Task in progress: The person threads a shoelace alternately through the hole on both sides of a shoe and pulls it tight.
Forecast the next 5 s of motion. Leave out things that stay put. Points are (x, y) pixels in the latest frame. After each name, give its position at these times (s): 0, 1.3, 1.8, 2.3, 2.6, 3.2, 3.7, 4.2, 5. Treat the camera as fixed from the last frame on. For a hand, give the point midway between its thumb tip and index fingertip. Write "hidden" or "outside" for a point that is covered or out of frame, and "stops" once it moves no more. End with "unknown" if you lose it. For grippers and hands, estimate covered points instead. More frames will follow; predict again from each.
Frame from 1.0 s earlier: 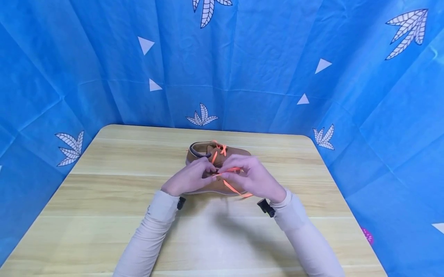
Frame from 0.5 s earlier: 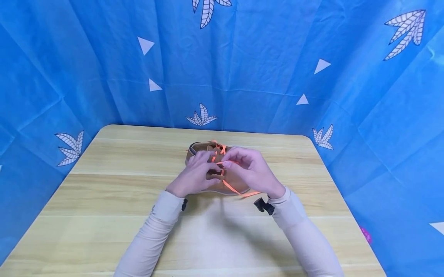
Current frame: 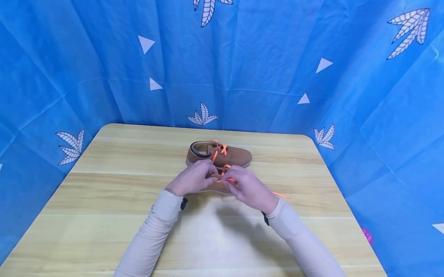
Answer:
left hand: (215, 180) (217, 180) (217, 179) (216, 173) (215, 164) (209, 149) (192, 136) (179, 145) (218, 173)
right hand: (220, 184) (221, 184) (216, 182) (239, 178) (237, 181) (238, 180) (237, 180) (238, 180) (217, 173)

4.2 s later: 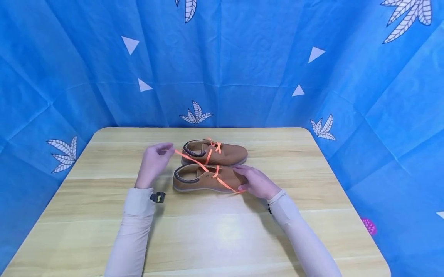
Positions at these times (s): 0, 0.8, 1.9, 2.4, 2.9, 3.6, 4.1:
left hand: (171, 147) (210, 173) (200, 164) (203, 171) (199, 172) (198, 168) (194, 155)
right hand: (232, 179) (210, 173) (210, 174) (212, 176) (213, 177) (222, 171) (225, 179)

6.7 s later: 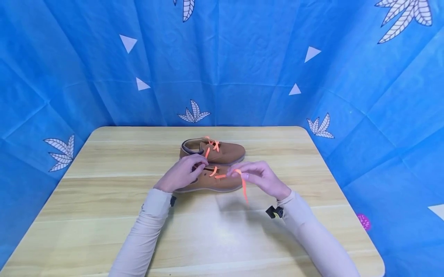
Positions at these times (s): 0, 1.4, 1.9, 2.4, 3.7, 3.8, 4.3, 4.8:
orange shoelace: (223, 175) (211, 159) (217, 164) (215, 184) (219, 189) (220, 190) (218, 184) (216, 184)
left hand: (203, 166) (210, 170) (211, 181) (214, 210) (215, 196) (215, 195) (217, 206) (212, 203)
right hand: (232, 176) (200, 115) (219, 128) (222, 193) (219, 212) (220, 216) (223, 218) (229, 232)

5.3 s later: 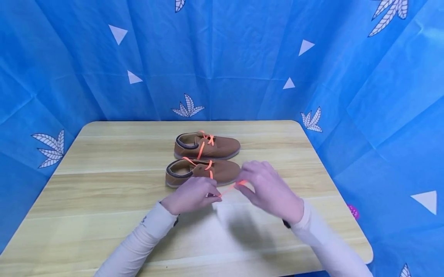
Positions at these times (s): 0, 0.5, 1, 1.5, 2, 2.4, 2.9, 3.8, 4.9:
orange shoelace: (212, 176) (217, 166) (214, 161) (212, 161) (217, 168) (219, 171) (219, 171) (217, 173) (216, 175)
left hand: (217, 202) (207, 171) (193, 161) (198, 166) (199, 164) (200, 165) (200, 165) (200, 169) (208, 171)
right hand: (232, 190) (217, 142) (199, 113) (195, 118) (200, 129) (204, 136) (208, 144) (205, 154) (205, 158)

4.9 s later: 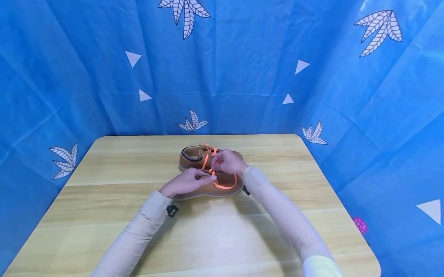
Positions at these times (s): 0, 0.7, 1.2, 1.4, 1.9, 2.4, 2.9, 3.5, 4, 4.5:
orange shoelace: (219, 185) (217, 184) (213, 180) (211, 177) (205, 182) (208, 185) (209, 185) (208, 190) (208, 197) (210, 193)
left hand: (212, 181) (206, 176) (201, 177) (198, 182) (194, 205) (193, 227) (196, 236) (203, 251) (203, 251) (201, 248)
right hand: (210, 168) (220, 181) (221, 181) (222, 181) (222, 181) (223, 180) (219, 178) (203, 186) (200, 211) (203, 222)

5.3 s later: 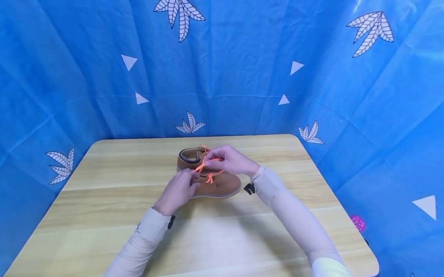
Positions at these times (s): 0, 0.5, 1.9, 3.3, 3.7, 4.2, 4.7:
orange shoelace: (212, 175) (211, 177) (211, 179) (201, 190) stops
left hand: (197, 183) (197, 184) (198, 190) (174, 265) (183, 232) (200, 198) (194, 207)
right hand: (203, 166) (204, 167) (201, 178) (221, 182) stops

